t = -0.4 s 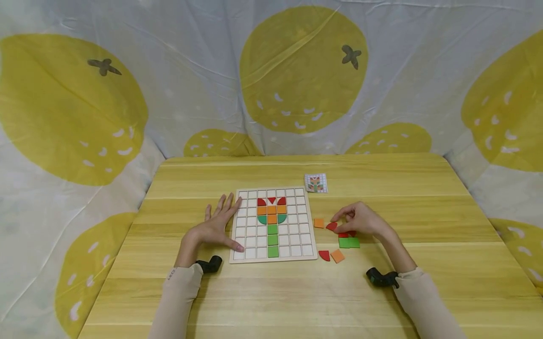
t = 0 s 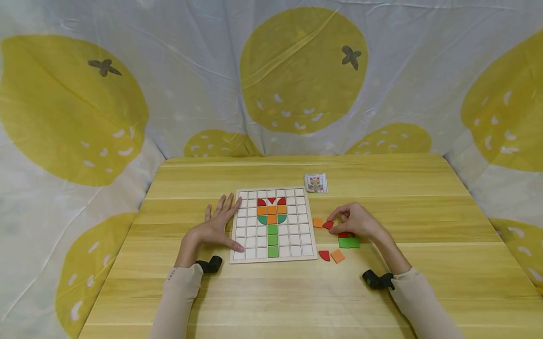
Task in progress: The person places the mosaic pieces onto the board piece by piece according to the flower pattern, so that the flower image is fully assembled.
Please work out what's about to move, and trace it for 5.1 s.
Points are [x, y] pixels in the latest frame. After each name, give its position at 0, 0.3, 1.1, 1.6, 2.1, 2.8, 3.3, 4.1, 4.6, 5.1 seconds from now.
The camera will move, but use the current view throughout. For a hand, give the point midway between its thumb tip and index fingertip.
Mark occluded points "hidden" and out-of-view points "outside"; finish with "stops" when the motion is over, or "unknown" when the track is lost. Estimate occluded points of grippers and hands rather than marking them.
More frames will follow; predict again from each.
red quarter-circle mosaic piece: [328, 225] [327, 223] [285, 228] stops
green square mosaic piece: [344, 243] [344, 243] [344, 243] [344, 243] [344, 243] [344, 243] [342, 241] [334, 222] [327, 220] [298, 227]
red quarter-circle mosaic piece: [343, 234] [343, 234] [343, 234] [343, 234] [343, 234] [343, 234] [343, 234] [343, 218] stops
right hand: [324, 229] [322, 227] [281, 231] [280, 230] [280, 229] [325, 223] [334, 236] [330, 225] [322, 222] [294, 229]

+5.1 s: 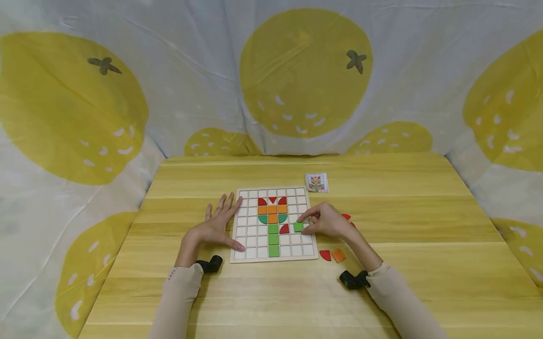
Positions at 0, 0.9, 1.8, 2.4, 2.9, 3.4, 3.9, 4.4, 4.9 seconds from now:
red quarter-circle mosaic piece: [346, 217] [346, 217] [346, 217] [346, 217] [342, 219] [339, 222] [336, 221] [337, 222] [332, 224]
right hand: [295, 229] [291, 230] [312, 216] [343, 216] [343, 222] [336, 221] [330, 222] [334, 219] [328, 223]

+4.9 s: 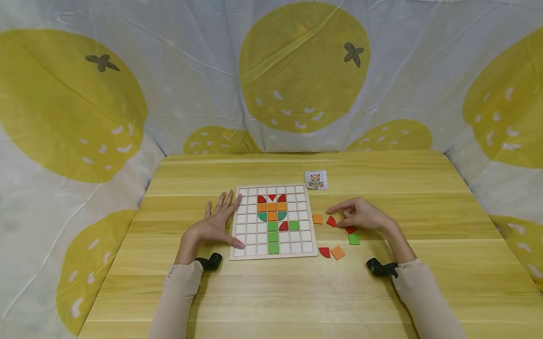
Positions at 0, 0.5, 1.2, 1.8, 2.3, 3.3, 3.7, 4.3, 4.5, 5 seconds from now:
red quarter-circle mosaic piece: [332, 221] [331, 224] [302, 234] [295, 235] stops
orange square mosaic piece: [318, 219] [318, 219] [318, 219] [318, 219] [318, 219] [318, 219] [318, 219] [300, 222] [288, 230] [284, 236]
right hand: [328, 221] [326, 227] [295, 237] [289, 237] [288, 236] [321, 222] [314, 222] [294, 226] [283, 234] [277, 238]

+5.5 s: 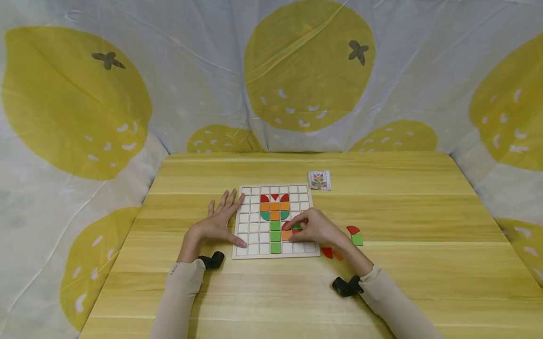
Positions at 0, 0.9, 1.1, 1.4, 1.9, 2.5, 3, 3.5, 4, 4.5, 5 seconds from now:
red quarter-circle mosaic piece: [353, 230] [353, 230] [353, 230] [353, 230] [353, 230] [353, 230] [353, 230] [349, 228] [335, 220] [333, 227] [329, 226]
right hand: [281, 237] [282, 234] [286, 230] [284, 235] [283, 238] [323, 221] [352, 230] [348, 227] [333, 222] [331, 227] [326, 228]

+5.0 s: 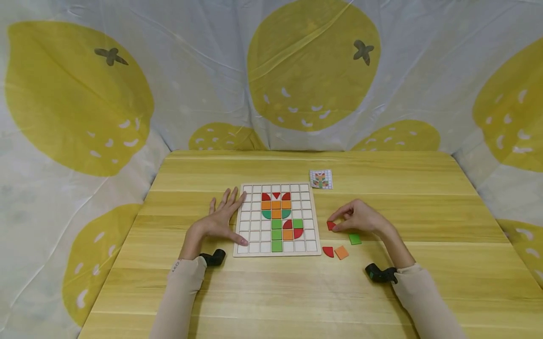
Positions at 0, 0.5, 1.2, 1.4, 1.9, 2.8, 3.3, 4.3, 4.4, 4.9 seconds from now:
red quarter-circle mosaic piece: [331, 225] [329, 224] [288, 220] [276, 223] [269, 225] stops
right hand: [327, 227] [323, 226] [282, 223] [268, 226] [261, 227] [261, 228] [261, 227] [267, 225] [274, 222] [323, 229]

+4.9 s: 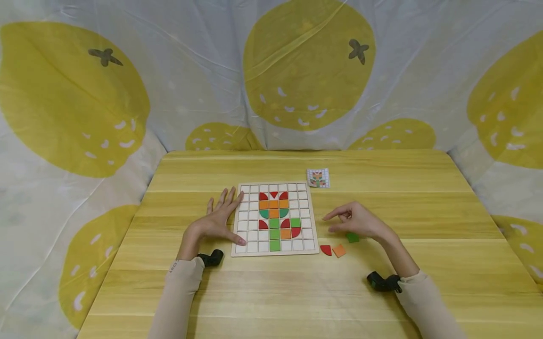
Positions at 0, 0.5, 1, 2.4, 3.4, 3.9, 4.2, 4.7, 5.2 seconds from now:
orange square mosaic piece: [339, 250] [338, 251] [333, 242] [311, 224] [264, 232] stops
right hand: [321, 228] [330, 251] [326, 245] [308, 228] [259, 235] [258, 237] [258, 237] [262, 232] [312, 220]

